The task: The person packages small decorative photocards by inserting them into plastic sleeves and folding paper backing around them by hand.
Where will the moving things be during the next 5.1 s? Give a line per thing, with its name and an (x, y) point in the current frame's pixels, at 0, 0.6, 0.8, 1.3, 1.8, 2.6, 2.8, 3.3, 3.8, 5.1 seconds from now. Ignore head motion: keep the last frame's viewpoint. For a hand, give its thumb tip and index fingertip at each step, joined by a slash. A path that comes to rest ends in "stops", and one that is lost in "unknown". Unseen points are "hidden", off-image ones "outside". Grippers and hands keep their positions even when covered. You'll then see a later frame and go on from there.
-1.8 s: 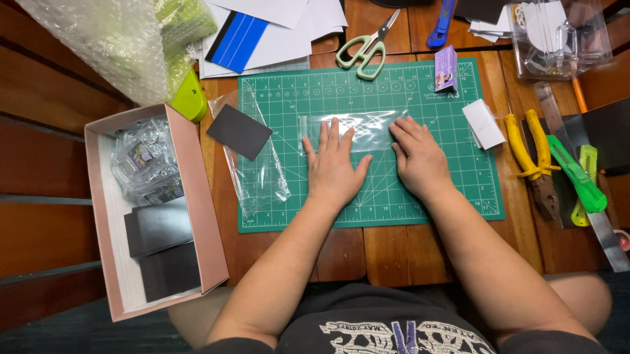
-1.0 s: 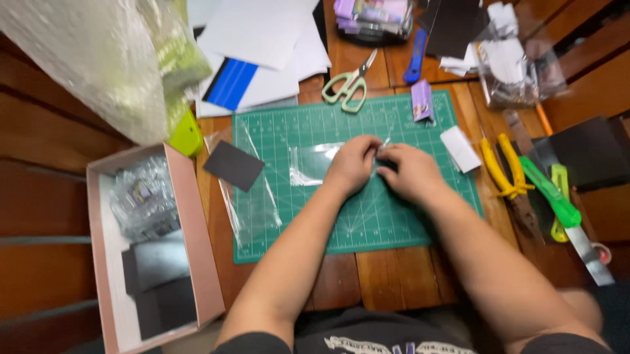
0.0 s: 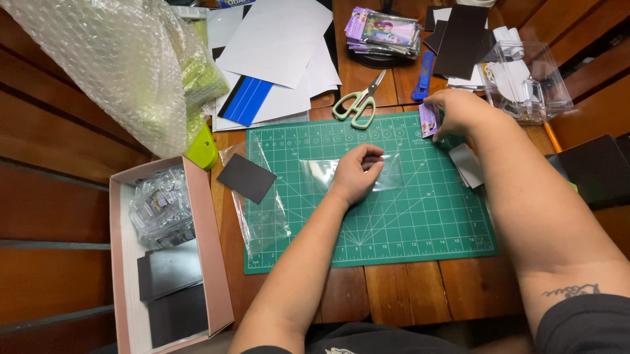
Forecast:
folded purple header card: (428, 119) (432, 114) (437, 111) (422, 117) (383, 161) (372, 148) (371, 148) (372, 145) (370, 148) (368, 144)
small bunch of folded purple header cards: (428, 120) (432, 116) (437, 113) (422, 119) (384, 163) (372, 150) (372, 150) (373, 146) (372, 148) (438, 104)
left hand: (381, 164)/(382, 151) (382, 162)/(381, 152) (381, 162)/(383, 155) (371, 145)/(379, 149) (380, 151)/(373, 138) (359, 141)/(363, 133) (360, 142)/(362, 132) (364, 145)/(361, 126) (374, 157)/(361, 128) (368, 150)/(358, 128)
right hand: (438, 141)/(426, 101) (432, 137)/(432, 96) (434, 137)/(433, 99) (409, 143)/(414, 111) (373, 178)/(368, 142) (370, 176)/(370, 132) (368, 174)/(370, 130) (366, 171)/(370, 129) (370, 167)/(373, 137) (437, 121)/(441, 89)

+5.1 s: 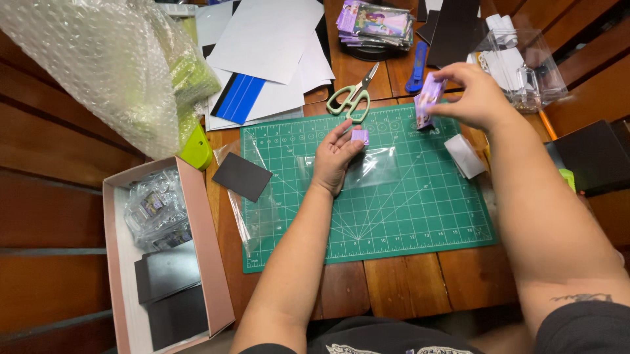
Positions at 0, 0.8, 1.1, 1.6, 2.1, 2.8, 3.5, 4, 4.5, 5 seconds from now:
folded purple header card: (360, 138) (360, 138) (373, 143) (378, 142) (382, 158) (388, 166) stops
small bunch of folded purple header cards: (429, 95) (423, 109) stops
left hand: (361, 144)/(351, 122) (366, 153)/(345, 116) (367, 152)/(347, 118) (370, 149)/(358, 126) (366, 144)/(365, 140) (368, 148)/(368, 148) stops
right hand: (429, 112)/(432, 80) (353, 118)/(357, 108) (358, 136)/(365, 117) (368, 135)/(378, 112) (365, 146)/(369, 136) (372, 151)/(372, 143) stops

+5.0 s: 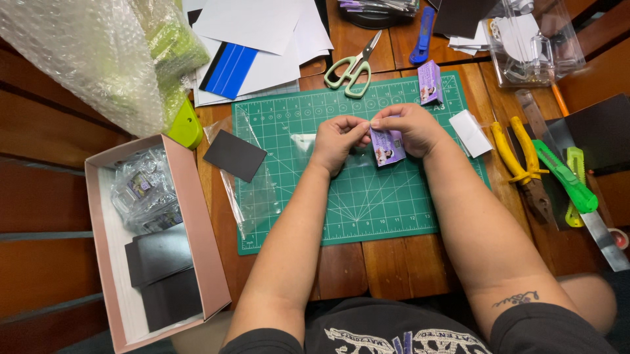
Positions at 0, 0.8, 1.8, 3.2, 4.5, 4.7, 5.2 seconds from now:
folded purple header card: (388, 146) (388, 144) (387, 145) (373, 120) (362, 117) (364, 125) (373, 112)
left hand: (368, 125)/(369, 124) (367, 124)/(368, 123) (368, 124)/(369, 123) (357, 117)/(360, 117) (354, 114)/(354, 115) (359, 115)/(358, 111) (338, 105)/(357, 108)
right hand: (372, 128)/(372, 120) (371, 128)/(372, 120) (371, 129)/(372, 120) (378, 105)/(378, 109) (366, 134)/(370, 90) (365, 132)/(366, 103) (369, 124)/(378, 111)

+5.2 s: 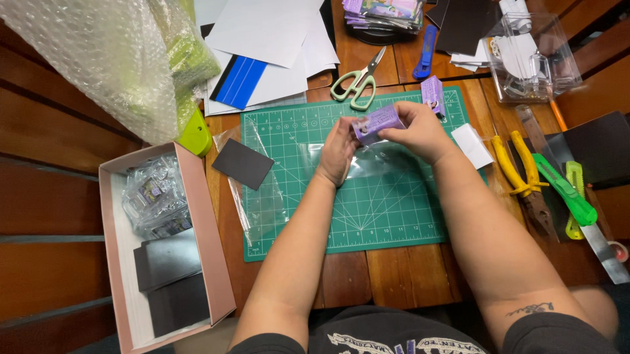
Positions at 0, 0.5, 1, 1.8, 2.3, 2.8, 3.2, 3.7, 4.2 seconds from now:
folded purple header card: (378, 124) (378, 129) (397, 123) (443, 157) (449, 156) (451, 156) (426, 154) (401, 149) (400, 151)
left hand: (344, 117)/(362, 120) (366, 129)/(360, 129) (374, 133)/(363, 122) (388, 167)/(387, 147) (389, 172)/(386, 144) (389, 173)/(386, 145) (381, 162)/(383, 146) (375, 158)/(377, 148) (376, 160)/(375, 150)
right hand: (374, 136)/(383, 123) (374, 132)/(380, 121) (394, 123)/(400, 113) (439, 159)/(448, 150) (447, 159)/(453, 151) (451, 159)/(455, 152) (426, 157)/(432, 141) (405, 150)/(405, 137) (404, 154)/(403, 141)

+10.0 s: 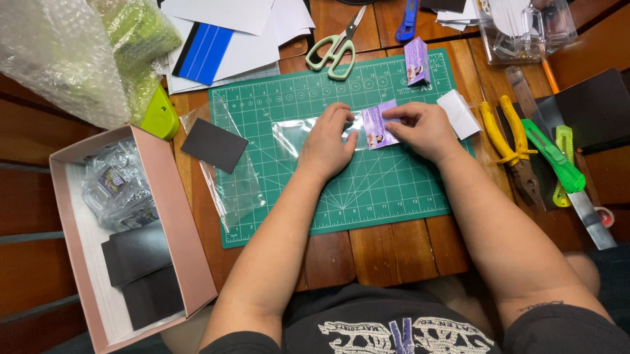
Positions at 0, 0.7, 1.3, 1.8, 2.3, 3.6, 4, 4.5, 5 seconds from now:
clear plastic sleeve: (325, 136) (325, 136) (325, 136) (325, 136) (325, 136) (313, 148) stops
folded purple header card: (381, 124) (380, 124) (381, 125) (382, 125) (383, 125) (364, 125) (365, 124) (362, 123) (357, 121)
left hand: (355, 135)/(351, 123) (354, 135)/(358, 117) (354, 134)/(359, 116) (370, 142)/(364, 115) (371, 147)/(362, 112) (356, 132)/(354, 113) (365, 141)/(355, 112) (363, 141)/(355, 112) (359, 143)/(355, 111)
right hand: (385, 129)/(383, 113) (385, 129)/(382, 114) (385, 129)/(382, 114) (384, 128)/(382, 112) (407, 122)/(389, 111) (375, 120)/(376, 108) (370, 127)/(375, 109) (367, 121)/(376, 105) (364, 122)/(370, 99)

